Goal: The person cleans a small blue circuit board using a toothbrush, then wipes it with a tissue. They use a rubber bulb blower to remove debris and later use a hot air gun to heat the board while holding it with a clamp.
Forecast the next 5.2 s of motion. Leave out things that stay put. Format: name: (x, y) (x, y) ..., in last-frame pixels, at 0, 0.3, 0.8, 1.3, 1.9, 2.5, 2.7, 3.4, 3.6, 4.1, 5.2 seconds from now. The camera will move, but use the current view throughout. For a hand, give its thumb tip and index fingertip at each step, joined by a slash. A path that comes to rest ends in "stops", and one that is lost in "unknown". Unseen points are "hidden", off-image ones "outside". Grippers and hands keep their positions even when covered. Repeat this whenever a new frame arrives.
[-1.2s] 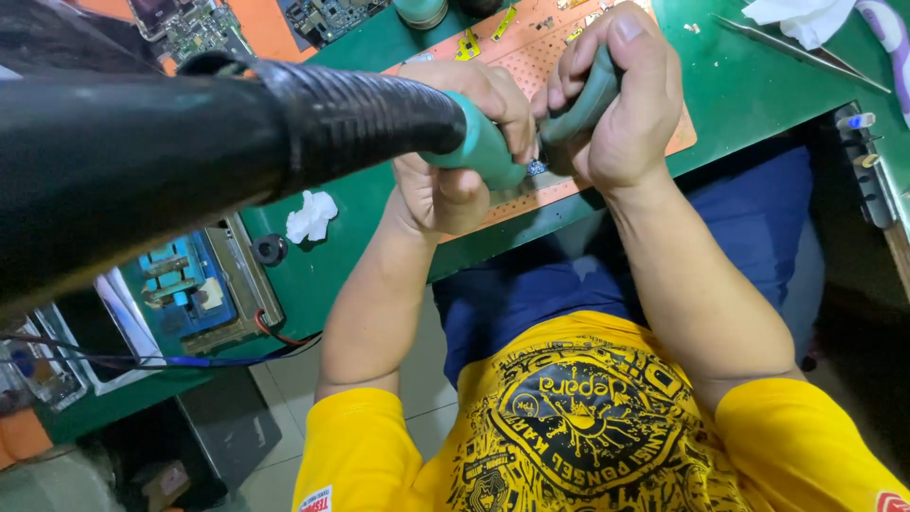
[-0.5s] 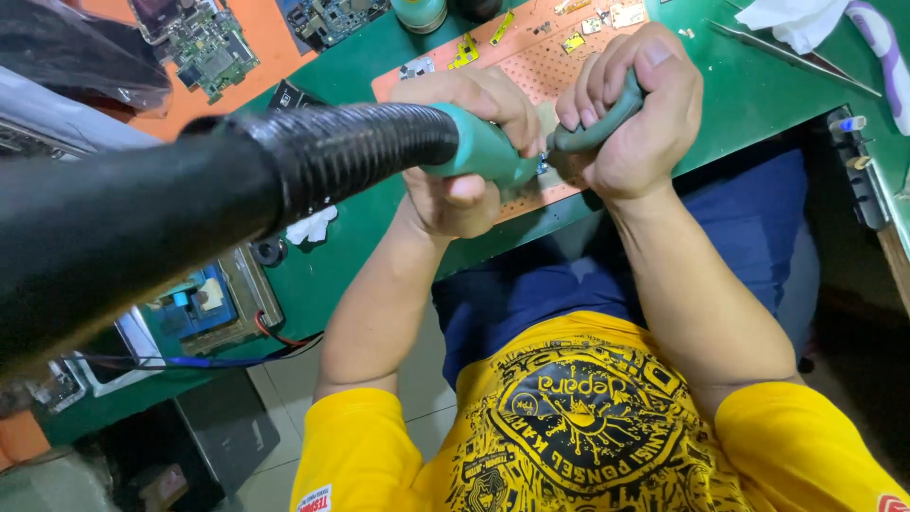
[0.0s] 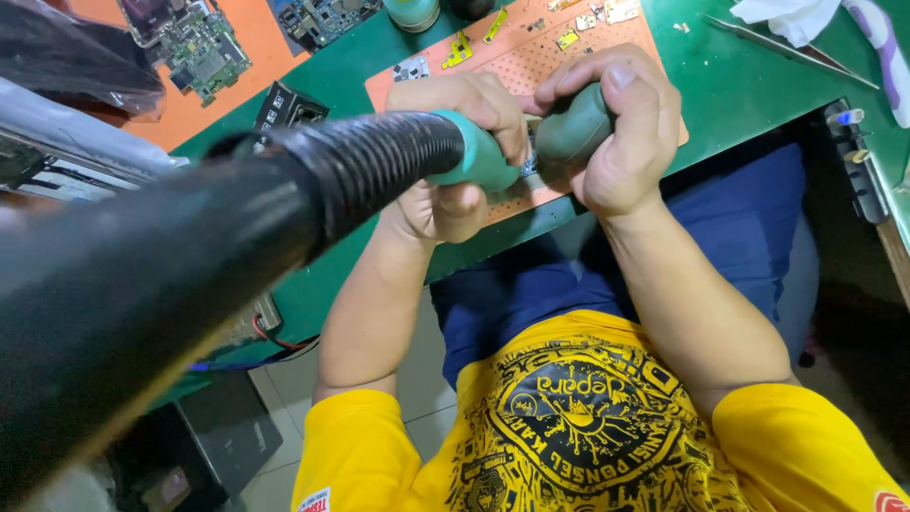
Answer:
teal hot air gun with black hose: (472, 151) (445, 143) (443, 142) (454, 142) (436, 139) (466, 146) (465, 145) (457, 143) (435, 141) (433, 139) (492, 160)
green rubber bulb blower: (574, 128) (583, 153) (555, 151) (581, 127) (559, 164) (587, 161) (593, 144) (590, 148) (586, 134) (577, 137) (605, 135)
left hand: (475, 192)/(495, 135) (436, 177)/(464, 116) (438, 172)/(466, 113) (451, 178)/(480, 122) (428, 173)/(451, 109) (464, 184)/(486, 119) (465, 187)/(475, 115) (454, 189)/(472, 116) (433, 186)/(463, 122) (426, 182)/(455, 117) (492, 195)/(510, 134)
right hand: (615, 78)/(568, 104) (614, 96)/(599, 136) (580, 103)/(556, 131) (625, 83)/(592, 88) (586, 117)/(574, 146) (623, 114)/(611, 148) (633, 86)/(605, 121) (635, 95)/(617, 137) (631, 78)/(588, 111) (607, 83)/(592, 121) (651, 79)/(604, 109)

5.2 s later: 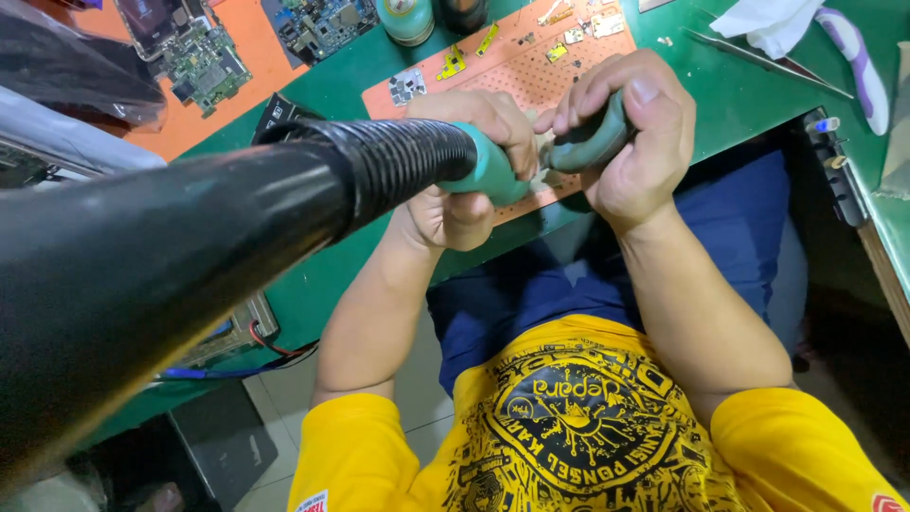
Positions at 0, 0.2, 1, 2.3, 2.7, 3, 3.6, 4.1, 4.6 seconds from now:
teal hot air gun with black hose: (483, 161) (489, 157) (427, 141) (464, 146) (463, 144) (478, 158) (474, 152) (401, 133) (409, 138)
green rubber bulb blower: (593, 139) (596, 135) (546, 161) (581, 144) (583, 138) (586, 134) (578, 128) (557, 163) (547, 144)
left hand: (483, 194)/(500, 136) (485, 196)/(508, 137) (416, 167)/(443, 109) (455, 185)/(469, 120) (457, 185)/(476, 117) (476, 188)/(497, 134) (473, 179)/(499, 135) (386, 167)/(417, 107) (399, 169)/(424, 109)
right hand: (635, 86)/(592, 114) (642, 80)/(595, 107) (581, 114)/(546, 136) (614, 90)/(590, 124) (613, 82)/(586, 113) (630, 82)/(586, 103) (620, 77)/(583, 96) (583, 114)/(573, 146) (582, 102)/(529, 118)

